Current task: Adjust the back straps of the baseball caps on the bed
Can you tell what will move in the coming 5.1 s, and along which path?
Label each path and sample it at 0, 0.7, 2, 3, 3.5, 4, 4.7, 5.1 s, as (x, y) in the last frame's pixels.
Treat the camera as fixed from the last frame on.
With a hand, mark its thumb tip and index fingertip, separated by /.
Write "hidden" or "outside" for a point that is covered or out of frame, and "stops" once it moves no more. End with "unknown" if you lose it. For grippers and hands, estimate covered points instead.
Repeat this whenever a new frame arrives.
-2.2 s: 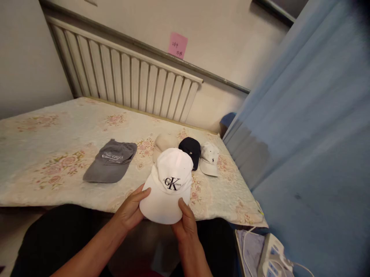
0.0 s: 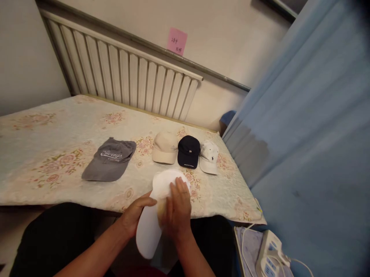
white cap with black CK logo: (160, 205) (158, 207) (154, 212) (154, 209) (153, 190) (157, 181) (161, 177) (160, 184)
left hand: (158, 204)/(167, 189) (159, 200)/(165, 183) (152, 192)/(165, 191) (148, 187)/(161, 187) (147, 176)/(161, 174) (148, 169)/(157, 167) (163, 206)/(168, 184) (152, 201)/(162, 182)
right hand: (171, 199)/(171, 184) (164, 200)/(166, 184) (177, 191)/(180, 179) (184, 187)/(184, 180) (156, 223)/(163, 197) (161, 213)/(162, 195) (160, 211)/(166, 189) (157, 203)/(155, 184)

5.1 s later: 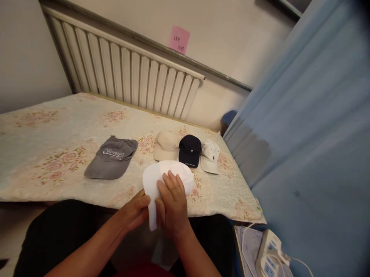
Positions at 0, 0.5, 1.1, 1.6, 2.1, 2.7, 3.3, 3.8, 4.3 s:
white cap with black CK logo: (162, 182) (162, 190) (159, 190) (156, 186) (166, 185) (161, 187) (157, 186) (157, 181) (164, 186)
left hand: (155, 199)/(164, 180) (145, 187)/(157, 180) (140, 178)/(151, 172) (134, 171)/(146, 168) (152, 182)/(161, 174) (147, 180)/(154, 170) (142, 177)/(147, 168) (141, 175)/(142, 162) (152, 183)/(154, 169)
right hand: (159, 201)/(158, 182) (185, 183)/(187, 172) (181, 189)/(183, 178) (164, 212)/(161, 197) (163, 206)/(162, 193) (168, 191)/(169, 179) (176, 190)/(179, 177) (177, 203)/(172, 205) unknown

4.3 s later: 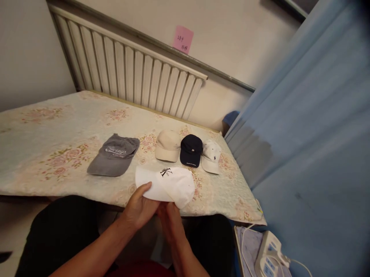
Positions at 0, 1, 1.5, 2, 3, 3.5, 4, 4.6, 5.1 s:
white cap with black CK logo: (166, 184) (170, 195) (168, 203) (169, 205) (199, 187) (212, 170) (211, 175) (206, 179) (206, 179)
left hand: (154, 181)/(156, 167) (141, 174)/(162, 176) (156, 184)/(167, 186) (156, 185)/(161, 177) (184, 181)/(186, 174) (202, 171)/(201, 165) (199, 177)/(197, 172) (156, 183)/(155, 180) (106, 178)/(105, 176)

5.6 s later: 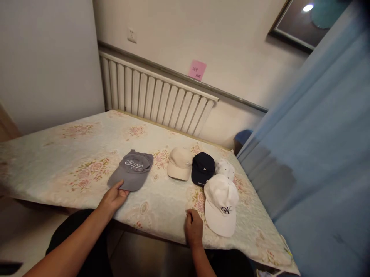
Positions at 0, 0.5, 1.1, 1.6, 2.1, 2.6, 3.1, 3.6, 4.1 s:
gray cap with white lettering: (139, 176) (147, 185) (167, 202) (181, 195) (182, 200) (170, 206) (166, 208) stops
right hand: (190, 214)/(186, 211) (191, 214)/(187, 212) (184, 220)/(183, 201) (196, 206)/(193, 198) (210, 202)/(208, 209) (198, 205)/(197, 206) (194, 213)/(196, 206) (147, 242)/(140, 231) (155, 230)/(152, 228)

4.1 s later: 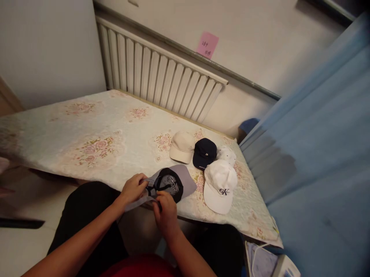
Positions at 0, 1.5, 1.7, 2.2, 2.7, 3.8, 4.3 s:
gray cap with white lettering: (168, 185) (170, 191) (169, 189) (171, 171) (164, 164) stops
left hand: (147, 181)/(147, 182) (159, 179)/(159, 181) (159, 179)/(160, 179) (162, 170)/(166, 168) (160, 158)/(164, 157) (160, 165)/(167, 159) (161, 168)/(166, 162)
right hand: (157, 203)/(154, 201) (191, 192)/(189, 198) (184, 187)/(184, 192) (182, 168)/(181, 170) (184, 167)/(185, 166) (167, 171)/(169, 169) (160, 167)/(161, 170)

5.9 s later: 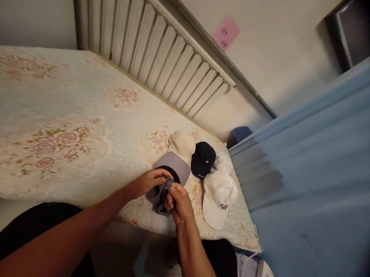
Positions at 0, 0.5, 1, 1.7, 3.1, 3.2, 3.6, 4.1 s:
left hand: (166, 179)/(171, 178) (168, 182)/(172, 181) (168, 183)/(173, 184) (169, 186)/(173, 187) (165, 187)/(164, 186) (165, 187)/(163, 185) (165, 186)/(162, 187) (162, 186)/(160, 187)
right hand: (171, 185)/(169, 190) (171, 185)/(170, 190) (172, 186)/(169, 189) (171, 187)/(174, 181) (168, 193)/(167, 187) (168, 193)/(167, 187) (168, 195)/(166, 189) (168, 196)/(167, 191)

